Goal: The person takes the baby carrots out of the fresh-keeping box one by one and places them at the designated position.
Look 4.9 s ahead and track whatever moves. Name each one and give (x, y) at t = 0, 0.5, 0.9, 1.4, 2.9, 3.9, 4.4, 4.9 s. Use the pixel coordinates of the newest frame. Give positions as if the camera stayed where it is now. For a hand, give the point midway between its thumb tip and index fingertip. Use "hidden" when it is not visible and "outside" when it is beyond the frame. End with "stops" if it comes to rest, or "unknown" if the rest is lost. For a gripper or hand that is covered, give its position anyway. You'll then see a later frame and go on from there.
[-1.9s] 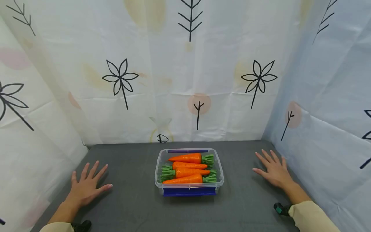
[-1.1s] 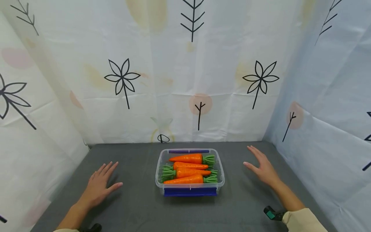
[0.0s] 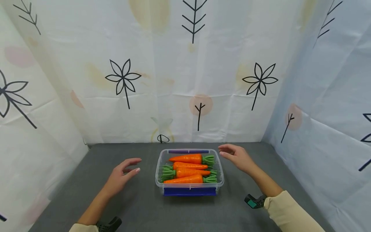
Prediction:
orange carrot with green top: (191, 159) (191, 159) (191, 159) (190, 158) (209, 139) (228, 148) (227, 153) (227, 153)
left hand: (138, 165) (148, 164) (157, 166) (161, 169) stops
right hand: (218, 152) (206, 148) (196, 152) (192, 158) (213, 143) (231, 151) (230, 156) (230, 156)

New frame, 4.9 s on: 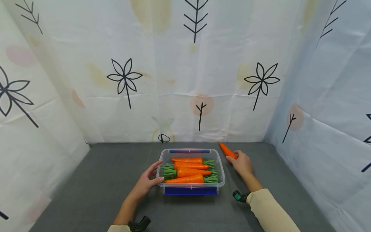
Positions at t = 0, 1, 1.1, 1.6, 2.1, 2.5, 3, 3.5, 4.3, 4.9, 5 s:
orange carrot with green top: (186, 166) (186, 166) (186, 166) (186, 166) (186, 166) (186, 166) (186, 166) (185, 164) (199, 151) (216, 144) (220, 143)
right hand: (231, 156) (229, 155) (229, 152) (221, 137) (202, 140) (191, 152) (185, 163) (185, 164) (202, 154) (220, 147) (223, 146)

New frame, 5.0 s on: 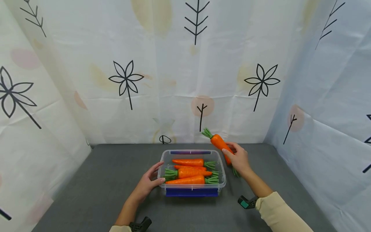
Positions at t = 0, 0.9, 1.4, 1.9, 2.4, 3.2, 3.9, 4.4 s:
orange carrot with green top: (220, 144) (237, 150) (237, 153) stops
right hand: (224, 147) (242, 153) (242, 158) (242, 157) (238, 145) (209, 142) (195, 164) (193, 170)

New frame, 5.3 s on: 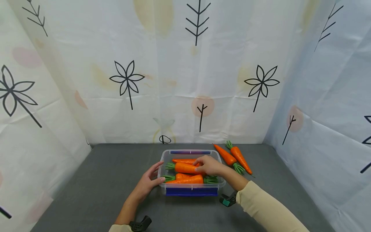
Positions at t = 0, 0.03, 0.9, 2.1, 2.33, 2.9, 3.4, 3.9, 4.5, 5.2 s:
orange carrot with green top: (187, 168) (187, 168) (195, 151) (230, 142) (236, 143) (245, 149) (247, 154) stops
right hand: (193, 169) (193, 169) (203, 154) (236, 149) (242, 150) (252, 156) (254, 162) (254, 164) (245, 150) (213, 150)

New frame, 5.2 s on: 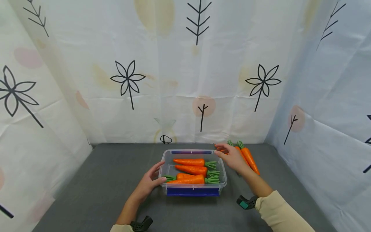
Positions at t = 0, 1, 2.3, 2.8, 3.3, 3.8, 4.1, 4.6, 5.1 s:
orange carrot with green top: (192, 180) (192, 181) (209, 160) (222, 150) (239, 147) (252, 151) (257, 153) (259, 159) (259, 161)
right hand: (214, 150) (192, 177) (211, 159) (224, 149) (243, 148) (256, 153) (261, 155) (265, 161) (265, 164)

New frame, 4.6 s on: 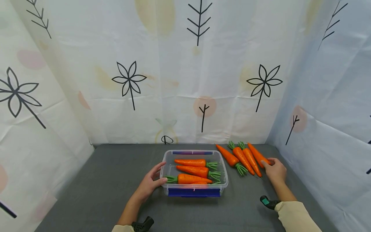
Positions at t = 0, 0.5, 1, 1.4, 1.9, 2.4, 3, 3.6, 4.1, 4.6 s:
right hand: (266, 162) (267, 164) (267, 161) (261, 157) (249, 156) (232, 159) (221, 163) stops

